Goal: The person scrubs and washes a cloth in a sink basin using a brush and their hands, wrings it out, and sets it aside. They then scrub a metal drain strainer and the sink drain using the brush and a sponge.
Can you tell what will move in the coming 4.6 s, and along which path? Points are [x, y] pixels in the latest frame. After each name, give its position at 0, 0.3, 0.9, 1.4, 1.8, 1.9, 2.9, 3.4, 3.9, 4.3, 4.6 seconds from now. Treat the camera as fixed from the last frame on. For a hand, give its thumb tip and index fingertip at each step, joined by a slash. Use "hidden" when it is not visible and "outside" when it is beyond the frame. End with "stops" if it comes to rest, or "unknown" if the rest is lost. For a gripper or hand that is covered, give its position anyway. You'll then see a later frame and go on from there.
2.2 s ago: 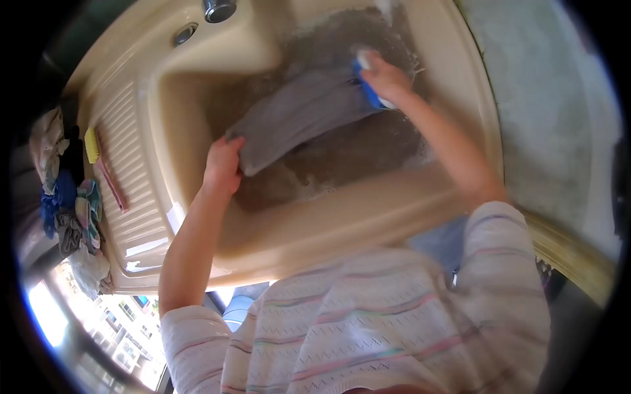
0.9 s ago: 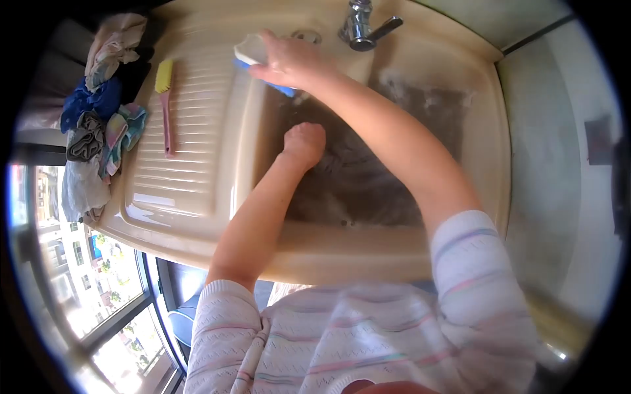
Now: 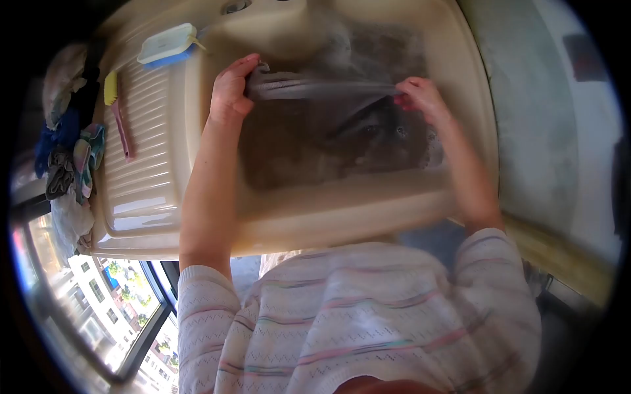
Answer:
grey cloth: [330, 97] [337, 107] [404, 76] [361, 106] [349, 116] [351, 117] [366, 100] [351, 106] [367, 96] [383, 78] [390, 71]
left hand: [252, 59]/[257, 55] [310, 97]/[315, 93] [320, 117]/[320, 111] [278, 127]/[279, 122] [295, 116]/[294, 112] [281, 125]/[276, 121] [307, 66]/[311, 71] [319, 73]/[315, 78] [281, 47]/[290, 55] [258, 12]/[269, 15] [205, 2]/outside
right hand: [399, 86]/[397, 89] [359, 79]/[365, 99] [485, 37]/[468, 26] [441, 69]/[444, 61] [407, 65]/[405, 58] [422, 53]/[424, 48] [439, 81]/[428, 77] [396, 101]/[394, 106] [470, 72]/[460, 69] [508, 60]/[499, 56] [542, 64]/[535, 52]

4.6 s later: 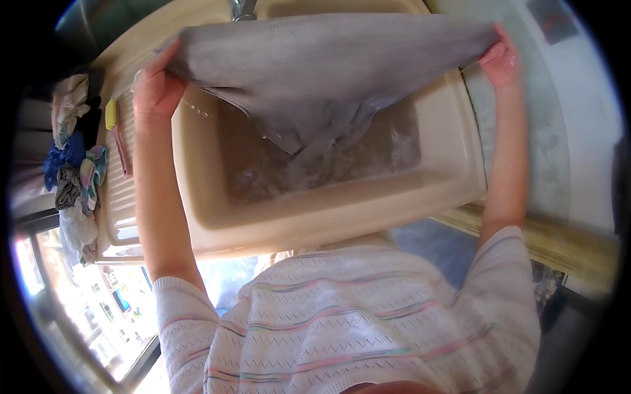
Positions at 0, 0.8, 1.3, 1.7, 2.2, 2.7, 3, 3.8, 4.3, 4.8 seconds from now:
grey cloth: [325, 74] [329, 110] [306, 135] [298, 142] [310, 134] [305, 130] [303, 129] [304, 126] [329, 117] [335, 110]
white scrub brush with blue bristles: [155, 77] [155, 77] [155, 77] [157, 89] [294, 110] [287, 95] [281, 91] [359, 107] [287, 119] [293, 117]
left hand: [171, 44]/[180, 36] [254, 140]/[246, 149] [275, 120]/[273, 124] [275, 124]/[271, 124] [277, 126]/[279, 121] [282, 123]/[287, 116] [278, 123]/[284, 116] [274, 114]/[276, 117] [274, 120]/[279, 117] [283, 123]/[286, 124]
right hand: [501, 33]/[490, 22] [395, 34]/[400, 37] [176, 74]/[180, 72] [149, 98]/[143, 86] [301, 111]/[293, 100] [289, 97]/[300, 84] [289, 98]/[274, 81] [350, 106]/[356, 89] [293, 127]/[290, 108] [297, 127]/[294, 111]

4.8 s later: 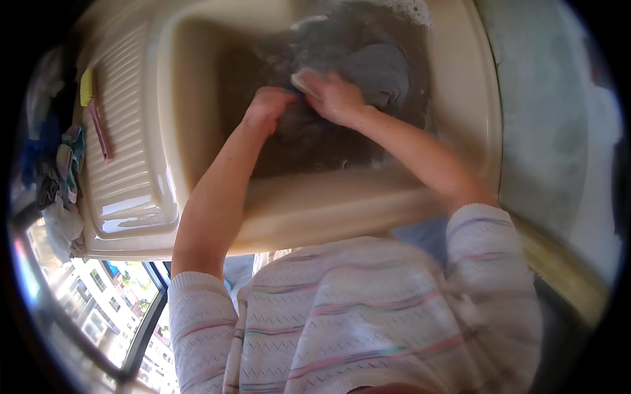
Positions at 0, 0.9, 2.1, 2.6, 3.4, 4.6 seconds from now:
grey cloth: [360, 84] [381, 68] [348, 82] [326, 98] [330, 68] [329, 81]
white scrub brush with blue bristles: [309, 87] [330, 81] [378, 51] [121, 42] [111, 35] [111, 35]
left hand: [296, 93]/[299, 93] [310, 83]/[313, 84] [313, 92]/[311, 89] [312, 90]/[312, 85] [264, 64]/[274, 63] [261, 59]/[276, 56]
right hand: [312, 98]/[308, 78] [325, 75]/[327, 54] [367, 51]/[369, 30] [143, 31]/[146, 21] [380, 31]/[377, 29] [263, 62]/[271, 68]

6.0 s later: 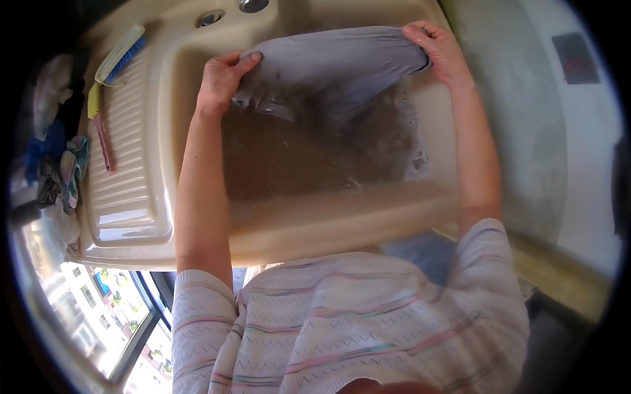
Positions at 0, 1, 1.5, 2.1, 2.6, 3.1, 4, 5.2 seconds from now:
grey cloth: [335, 71] [346, 97] [299, 117] [302, 120] [284, 129] [286, 129] [306, 118] [287, 117]
white scrub brush with blue bristles: [122, 55] [122, 55] [122, 55] [122, 55] [108, 67] [309, 87] [352, 71] [331, 74]
left hand: [256, 56]/[256, 58] [269, 122]/[269, 113] [254, 93]/[243, 76] [265, 99]/[252, 95] [276, 97]/[271, 94] [269, 101]/[262, 95] [279, 99]/[281, 93] [259, 89]/[266, 90]
right hand: [405, 31]/[401, 31] [310, 19]/[296, 12] [356, 104]/[361, 85] [269, 57]/[266, 53] [111, 70]/[106, 57] [293, 66]/[300, 59] [345, 83]/[351, 61] [324, 78]/[330, 60]

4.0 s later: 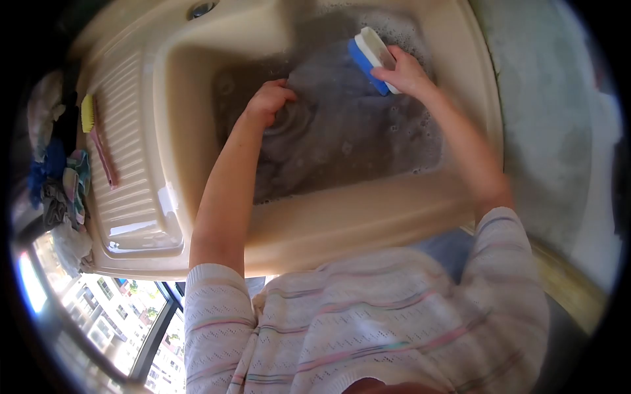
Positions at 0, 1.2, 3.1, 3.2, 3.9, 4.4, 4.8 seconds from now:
grey cloth: [325, 113] [304, 114] [326, 103] [325, 114] [316, 115] [300, 91] [313, 90]
white scrub brush with blue bristles: [375, 61] [353, 65] [370, 80] [283, 58] [108, 69] stops
left hand: [294, 94]/[296, 86] [271, 85]/[279, 84] [300, 121]/[297, 113] [300, 123]/[297, 116] [272, 98]/[273, 96] [280, 78]/[299, 77] [280, 86]/[295, 82]
right hand: [369, 76]/[373, 50] [346, 71]/[351, 50] [360, 71]/[354, 50] [264, 58]/[264, 35] [370, 107]/[365, 94] [251, 120]/[263, 114] [278, 87]/[286, 95]

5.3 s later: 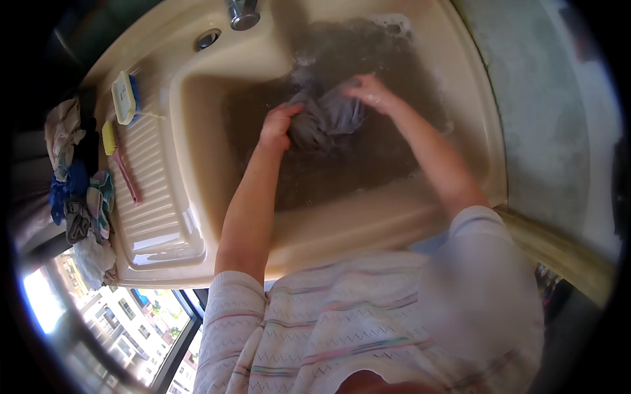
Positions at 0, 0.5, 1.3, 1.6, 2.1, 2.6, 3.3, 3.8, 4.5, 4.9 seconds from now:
grey cloth: [325, 116] [314, 124] [310, 111] [288, 117] [311, 129] [329, 107] [316, 89] [331, 102] [315, 95] [322, 137]
left hand: [296, 105]/[299, 103] [292, 98]/[303, 96] [280, 94]/[283, 85] [271, 90]/[277, 84] [288, 94]/[303, 88] [290, 87]/[296, 88] [290, 99]/[306, 98] [298, 83]/[309, 88] [286, 95]/[304, 96] [309, 96]/[319, 98]
right hand: [345, 91]/[347, 83] [280, 99]/[287, 99] [329, 127]/[328, 116] [287, 86]/[290, 90] [286, 86]/[292, 92] [363, 69]/[370, 71] [283, 110]/[287, 112] [362, 71]/[364, 73] [278, 130]/[287, 122] [316, 94]/[323, 98]

